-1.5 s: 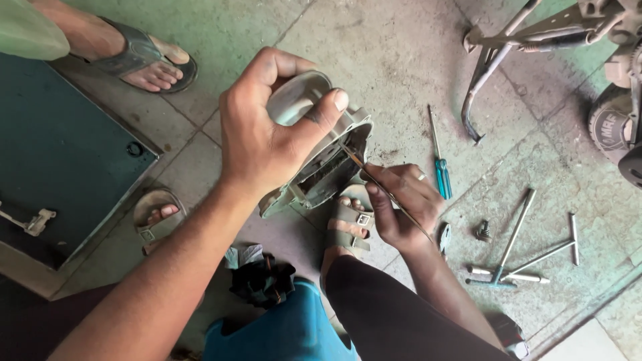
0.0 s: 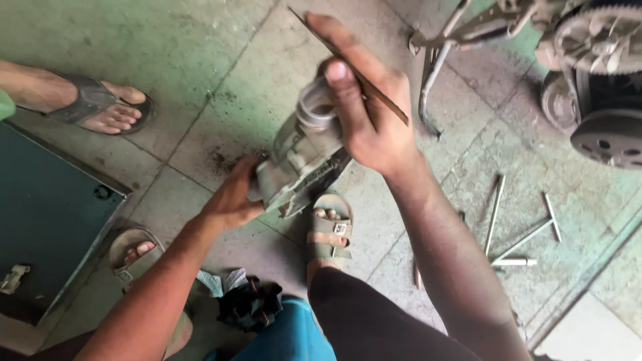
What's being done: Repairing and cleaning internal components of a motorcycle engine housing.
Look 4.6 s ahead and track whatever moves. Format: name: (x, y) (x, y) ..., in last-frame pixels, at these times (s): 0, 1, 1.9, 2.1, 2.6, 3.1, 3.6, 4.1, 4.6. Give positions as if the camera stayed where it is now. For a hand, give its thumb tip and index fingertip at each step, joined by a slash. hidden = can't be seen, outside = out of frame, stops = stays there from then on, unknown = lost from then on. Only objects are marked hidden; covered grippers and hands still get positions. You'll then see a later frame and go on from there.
grey metal engine housing cover: (299, 155) (313, 149) (298, 171) (297, 171) (299, 178) (313, 191) (305, 180) (296, 173) (303, 158)
rusty orange scraper blade: (353, 69) (380, 56) (351, 105) (349, 107) (357, 117) (357, 134) (346, 116) (346, 111) (351, 77)
left hand: (281, 202)/(259, 157) (294, 153)/(304, 156) (330, 98)/(347, 100) (332, 90)/(350, 87) (321, 80)/(352, 83) (325, 108)/(351, 65) (345, 118)/(360, 96) (323, 79)/(346, 69) (320, 75)/(313, 60)
right hand: (332, 67)/(327, 26) (360, 63)/(341, 36) (322, 103)/(295, 70) (323, 104)/(295, 71) (338, 119)/(306, 80) (326, 129)/(301, 97) (318, 117)/(304, 89) (316, 100)/(306, 60) (336, 80)/(328, 40)

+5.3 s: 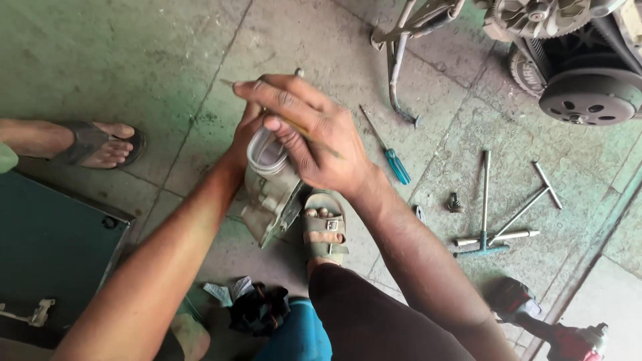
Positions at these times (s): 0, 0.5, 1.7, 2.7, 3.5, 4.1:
grey metal engine housing cover: (270, 183) (272, 189) (282, 216) (280, 190) (269, 191) (262, 192)
rusty orange scraper blade: (286, 120) (285, 118) (302, 168) (342, 228) (349, 206) (330, 225)
left hand: (278, 106)/(288, 93) (267, 96)/(273, 83) (266, 188)/(298, 116) (271, 152)/(286, 68) (263, 155)/(268, 77) (262, 153)/(266, 73)
right hand: (265, 129)/(243, 96) (266, 120)/(252, 87) (279, 157)/(264, 128) (310, 211)/(307, 201) (312, 202)/(310, 193) (302, 206)/(305, 196)

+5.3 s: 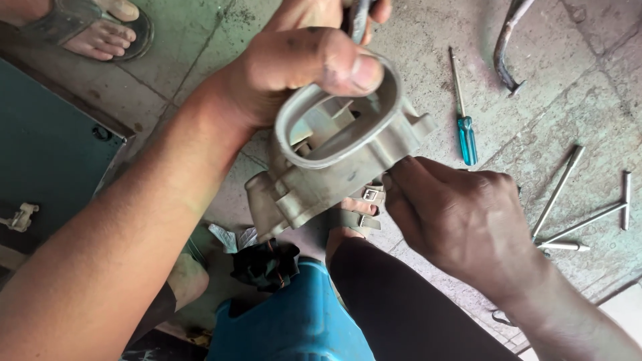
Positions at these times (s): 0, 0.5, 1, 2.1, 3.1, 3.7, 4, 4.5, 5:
grey metal engine housing cover: (336, 145) (345, 165) (344, 172) (328, 160) (341, 139) (334, 143) (311, 139) (341, 148) (336, 156)
rusty orange scraper blade: hidden hidden hidden (422, 217) hidden hidden (436, 157) hidden hidden
left hand: (355, 68)/(369, 31) (368, 97)/(388, 30) (386, 130)/outside (330, 99)/outside (341, 86)/(361, 35) (380, 66)/(353, 87) (378, 72)/(348, 87) (368, 67)/(344, 84) (365, 57)/(347, 80)
right hand: (394, 187)/(411, 190) (405, 191)/(428, 195) (488, 225)/(475, 205) (424, 235)/(436, 218) (408, 173)/(424, 186) (403, 164)/(405, 179) (471, 191)/(462, 169) (417, 188)/(415, 168) (424, 180)/(419, 183)

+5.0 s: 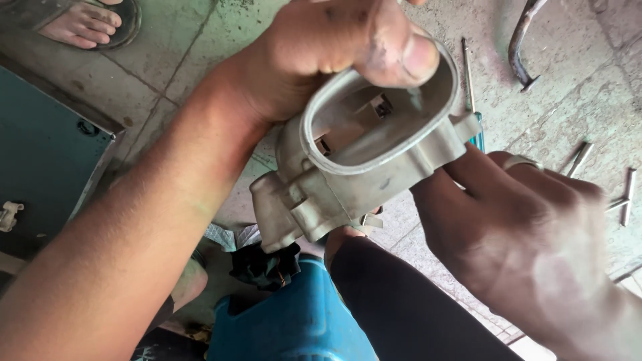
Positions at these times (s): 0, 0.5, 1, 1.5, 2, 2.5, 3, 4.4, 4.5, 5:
grey metal engine housing cover: (361, 155) (363, 150) (371, 154) (366, 129) (368, 136) (384, 137) hidden hidden hidden hidden
left hand: (403, 43)/(377, 69) (399, 35)/(370, 72) (407, 54)/(377, 77) (431, 39)/(415, 61) (358, 28)/(359, 40) (411, 30)/(411, 48) unknown
right hand: (450, 181)/(443, 184) (451, 190)/(445, 162) (450, 182)/(458, 193) (467, 182)/(455, 145) (456, 187)/(469, 171) (445, 190)/(446, 175) (442, 180)/(448, 176) (465, 179)/(467, 161) (451, 177)/(453, 156) (442, 179)/(444, 175)

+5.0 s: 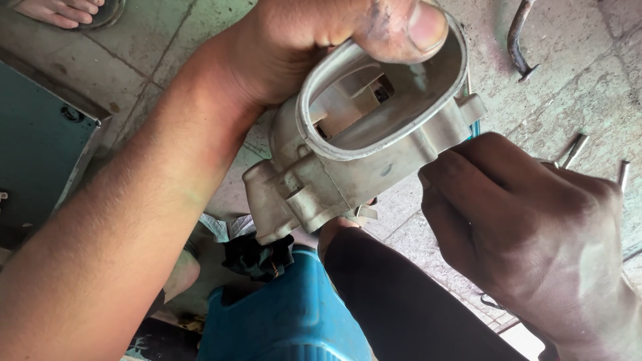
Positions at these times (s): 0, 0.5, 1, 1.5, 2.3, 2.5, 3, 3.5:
rusty orange scraper blade: (429, 169) (429, 160) hidden hidden (479, 206) (488, 252) (444, 266) (437, 260)
right hand: (431, 181)/(432, 177) (434, 174)/(429, 171) (435, 187)/(430, 174) (422, 173)/(412, 164) (464, 201)/(514, 186) (483, 224)/(534, 201) (427, 273)/(482, 274) (429, 289)/(450, 262)

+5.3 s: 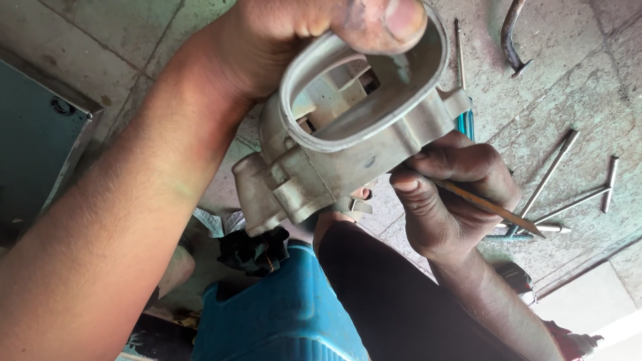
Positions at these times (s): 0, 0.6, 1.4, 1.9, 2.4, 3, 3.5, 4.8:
grey metal engine housing cover: (346, 128) (345, 129) (347, 131) (348, 129) (354, 139) (350, 134) (350, 141) (347, 133)
rusty orange scraper blade: (471, 199) (512, 199) (499, 203) (476, 193) (488, 219) (494, 207) (420, 265) (478, 237)
left hand: (366, 25)/(374, 39) (358, 16)/(370, 42) (376, 48)/(373, 64) (377, 48)/(388, 53) (382, 36)/(397, 46) (381, 39)/(399, 43) (374, 44)/(389, 54) (363, 47)/(378, 55)
right hand: (401, 178)/(425, 171) (420, 156)/(445, 157) (405, 168)/(441, 161) (398, 175)/(426, 162) (425, 153)/(440, 156) (408, 177)/(436, 175) (378, 195)/(387, 193) (427, 195)/(429, 175)

